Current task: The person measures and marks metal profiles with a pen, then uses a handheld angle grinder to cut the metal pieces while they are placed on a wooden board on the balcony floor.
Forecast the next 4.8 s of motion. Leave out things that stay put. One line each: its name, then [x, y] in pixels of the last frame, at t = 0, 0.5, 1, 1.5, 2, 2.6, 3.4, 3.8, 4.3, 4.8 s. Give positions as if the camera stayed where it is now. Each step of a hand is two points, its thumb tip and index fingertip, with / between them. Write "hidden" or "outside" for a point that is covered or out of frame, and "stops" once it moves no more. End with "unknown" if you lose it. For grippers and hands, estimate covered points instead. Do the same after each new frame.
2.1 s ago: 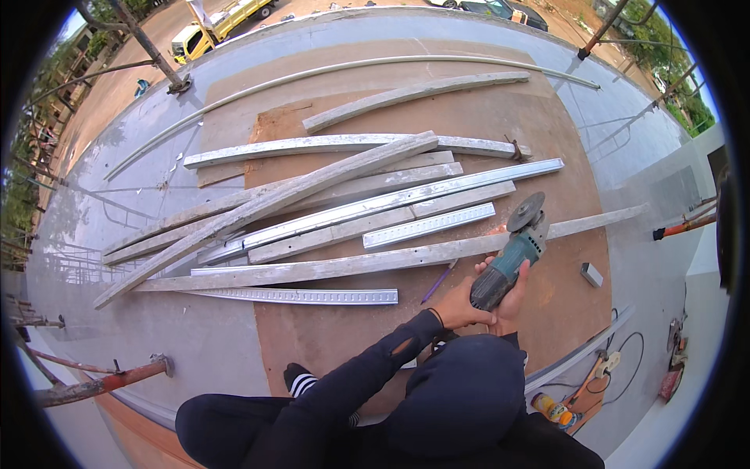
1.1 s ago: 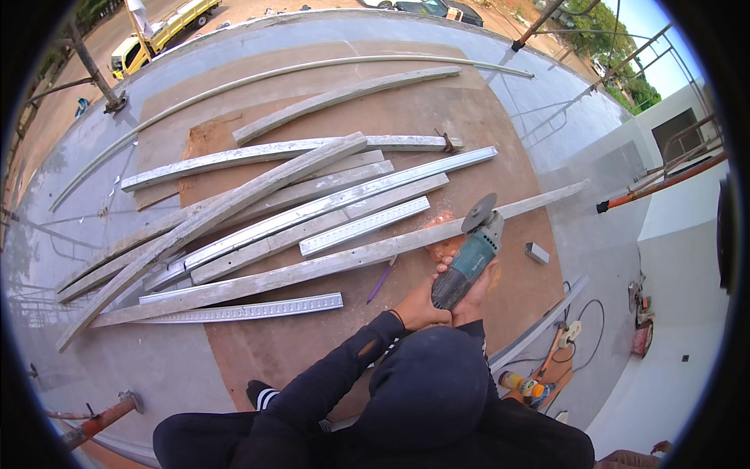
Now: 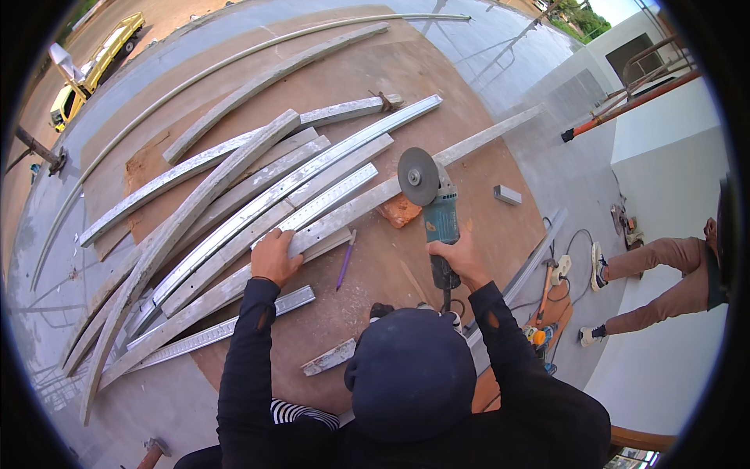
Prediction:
teal angle grinder: [437, 217] [425, 204] [422, 201] [421, 200] [423, 203] [430, 213] [428, 212] [423, 207] [426, 213] [430, 226]
left hand: [301, 258]/[292, 237] [323, 247]/[304, 235] stops
right hand: [430, 246]/[437, 232] [425, 233]/[435, 207] [421, 229]/[429, 202] [419, 227]/[427, 202] [422, 230]/[429, 204] [431, 245]/[438, 215] [430, 244]/[436, 215] [425, 238]/[431, 212] [428, 244]/[435, 216] [431, 254]/[440, 230]

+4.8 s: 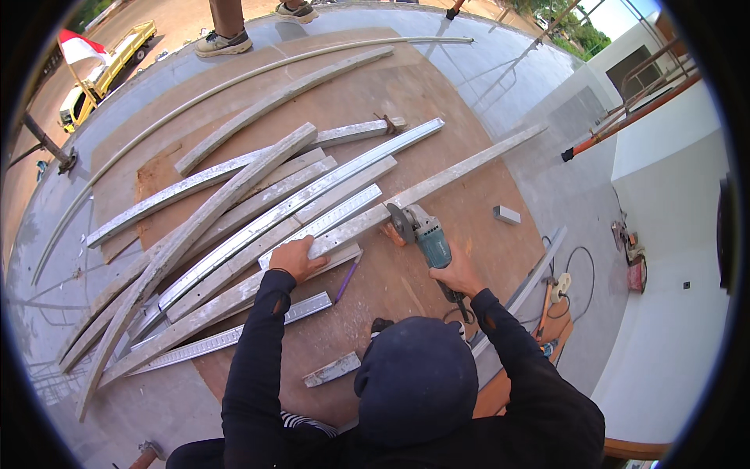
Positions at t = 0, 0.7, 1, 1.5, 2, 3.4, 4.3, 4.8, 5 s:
teal angle grinder: [431, 244] [441, 242] [435, 239] [433, 240] [433, 241] [447, 263] [430, 252] stops
left hand: [329, 260]/[307, 251] [331, 253]/[316, 248] [330, 261]/[313, 247] [328, 260]/[313, 248] [329, 259]/[312, 249] [326, 245]/[312, 237] stops
right hand: [432, 271]/[441, 248] [440, 274]/[449, 251] [433, 269]/[442, 245] [431, 269]/[441, 243] [430, 270]/[441, 245] [439, 292]/[448, 270] [423, 279]/[435, 260] stops

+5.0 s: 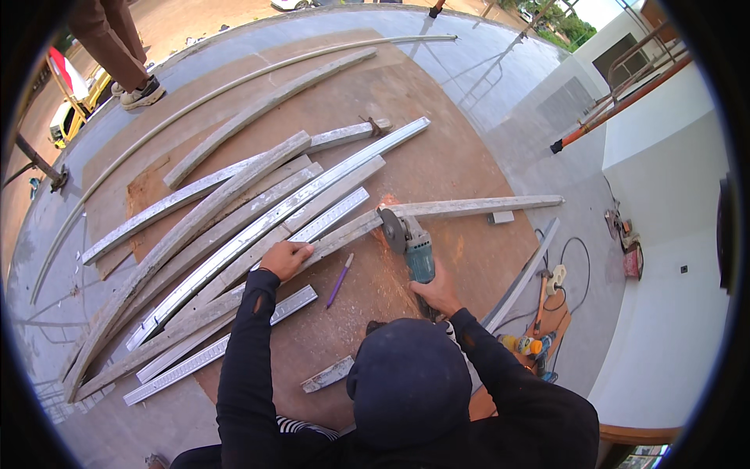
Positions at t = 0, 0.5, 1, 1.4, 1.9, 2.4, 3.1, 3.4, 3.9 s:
teal angle grinder: [418, 256] [416, 251] [415, 253] [428, 257] [448, 263] [462, 275] [470, 270] [481, 265] [464, 273]
long gray square metal tube: [226, 301] [226, 304] [225, 304] [223, 308] [225, 311] [214, 309] [214, 306] [216, 282] [178, 292]
left hand: [311, 249]/[308, 249] [312, 252]/[309, 252] [312, 250]/[308, 253] [317, 258]/[307, 254] [316, 269]/[302, 248] [335, 255]/[316, 253] [341, 251]/[321, 236] [313, 239]/[303, 224] [267, 242]/[256, 226]
right hand: [412, 284]/[424, 264] [408, 281]/[416, 265] [406, 282]/[414, 266] [415, 285]/[432, 256] [436, 279]/[436, 272] [466, 273]/[451, 272] [464, 262]/[453, 265] [453, 266]/[449, 275] [447, 269]/[453, 283]

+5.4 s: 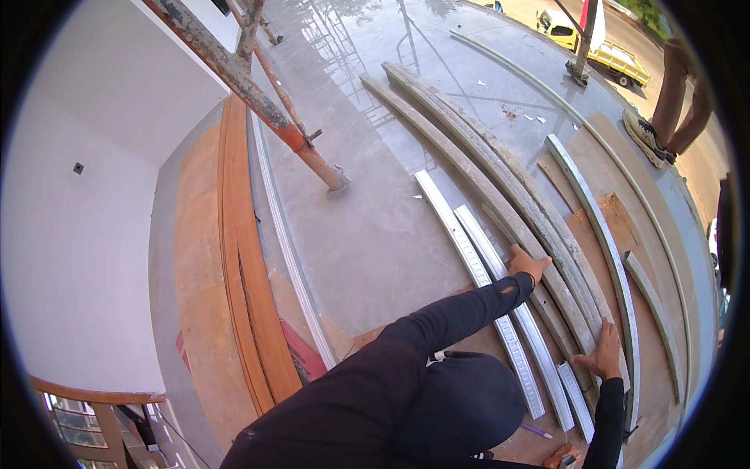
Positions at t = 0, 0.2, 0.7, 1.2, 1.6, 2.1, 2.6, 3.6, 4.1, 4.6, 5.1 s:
long gray square metal tube: [518, 229] [513, 231] [470, 228] [413, 257] [429, 262] [439, 277] [426, 281] hidden hidden hidden [437, 299]
long gray square metal tube: [533, 229] [527, 224] [492, 219] [438, 253] [463, 271] [481, 293] [495, 323] stops
paint-speckled gray metal tube: [579, 217] [579, 217] [579, 217] [579, 217] [579, 217] [579, 217] [594, 277] [512, 366] [483, 359] [472, 344] [438, 326]
long gray square metal tube: [565, 282] [565, 282] [565, 282] [565, 282] [565, 282] [565, 282] [551, 264] [465, 348] [442, 348] [436, 342] [409, 328]
left hand: [547, 259]/[516, 249] [547, 259]/[519, 253] [495, 223]/[503, 228] [431, 255]/[423, 254] [439, 243]/[438, 247] [433, 236]/[430, 240] [423, 239]/[413, 238] [453, 241]/[458, 245] [417, 247]/[411, 254] [409, 257]/[405, 259] [400, 262]/[395, 263]
right hand: [578, 360]/[606, 318] [582, 361]/[602, 323] [539, 398]/[570, 359] [481, 412]/[509, 381] [489, 395]/[516, 368] [511, 379]/[534, 365] [587, 332]/[605, 316] [501, 438]/[536, 415] [487, 425]/[518, 402] [480, 428]/[519, 401] [467, 431]/[497, 405]

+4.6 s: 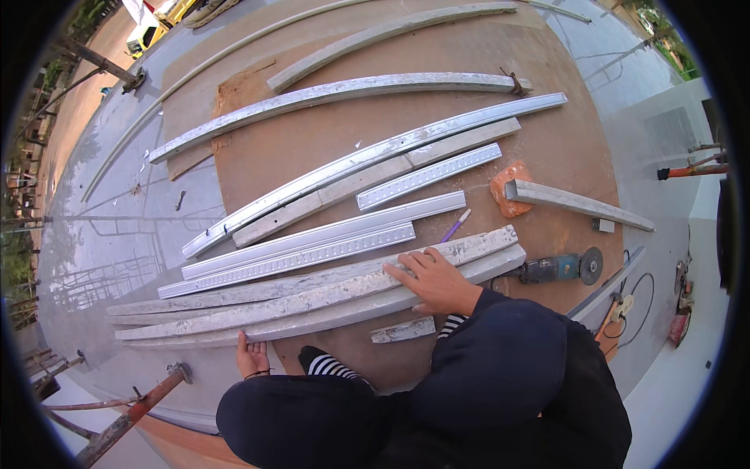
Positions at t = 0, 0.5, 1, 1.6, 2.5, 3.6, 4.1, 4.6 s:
short gray square tube offcut: [586, 205] [586, 205] [586, 205] [586, 205] [586, 205] [586, 205] [600, 210] [603, 178]
paint-speckled gray metal tube: [322, 295] [304, 319] [311, 317] [326, 317] stops
long gray square metal tube: [328, 317] [309, 337] [316, 334] [332, 333] stops
ribbed shiny metal profile: [325, 233] [325, 233] [325, 233] [312, 230] [317, 216] [344, 171] hidden hidden
dimpled shiny metal profile: [287, 261] [287, 261] [287, 261] [284, 255] [262, 242] [295, 214] [306, 249] [306, 249]
left hand: [237, 334]/[245, 331] [242, 341]/[247, 340] [230, 345]/[232, 346] [209, 255]/[196, 243] [322, 249]/[332, 202] [329, 222]/[311, 198] [522, 198]/[524, 174] [534, 175]/[529, 159]
right hand: [416, 309]/[388, 268] [416, 322]/[387, 293] [378, 252]/[364, 222] [375, 245]/[352, 212] [469, 307]/[475, 306] [594, 306]/[592, 305] [595, 321]/[599, 325] [595, 322]/[593, 328]

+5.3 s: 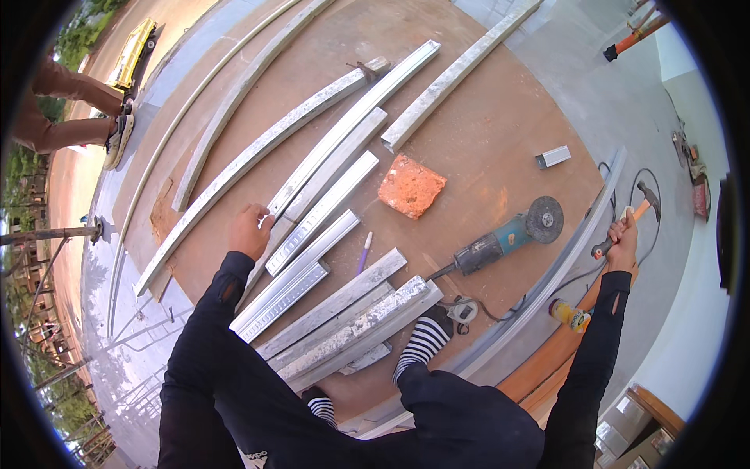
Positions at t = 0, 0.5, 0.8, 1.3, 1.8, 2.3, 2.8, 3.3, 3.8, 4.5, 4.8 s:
long shiny metal profile: [311, 162] [299, 193] [296, 196] [298, 199] [288, 202] [283, 211] [279, 215] [270, 213] stops
ribbed shiny metal profile: [299, 265] [299, 265] [299, 265] [299, 265] [299, 265] [299, 265] [299, 265] [299, 265] [294, 272] [296, 277] [293, 284]
claw hammer with wooden handle: [630, 219] [454, 293] [409, 326] [403, 331] [403, 327] [403, 323] [381, 331] [356, 340] [350, 341] stops
left hand: [273, 219]/[268, 216] [258, 283]/[240, 255] [257, 280]/[238, 259] [252, 299]/[236, 267] [247, 276]/[232, 255] [251, 280]/[229, 253] [243, 279]/[227, 259] [219, 279]/[211, 266] [178, 346]/[175, 345] [201, 370]/[195, 373] [205, 366]/[201, 376]
right hand: [629, 211]/[625, 221] [444, 312]/[450, 324] [410, 346]/[423, 353] [405, 351]/[418, 355] [407, 345]/[420, 351] [408, 340]/[424, 343] [390, 345]/[409, 342] [374, 354]/[388, 342] [356, 240]/[334, 228] [355, 228]/[357, 204] [349, 228]/[356, 210]

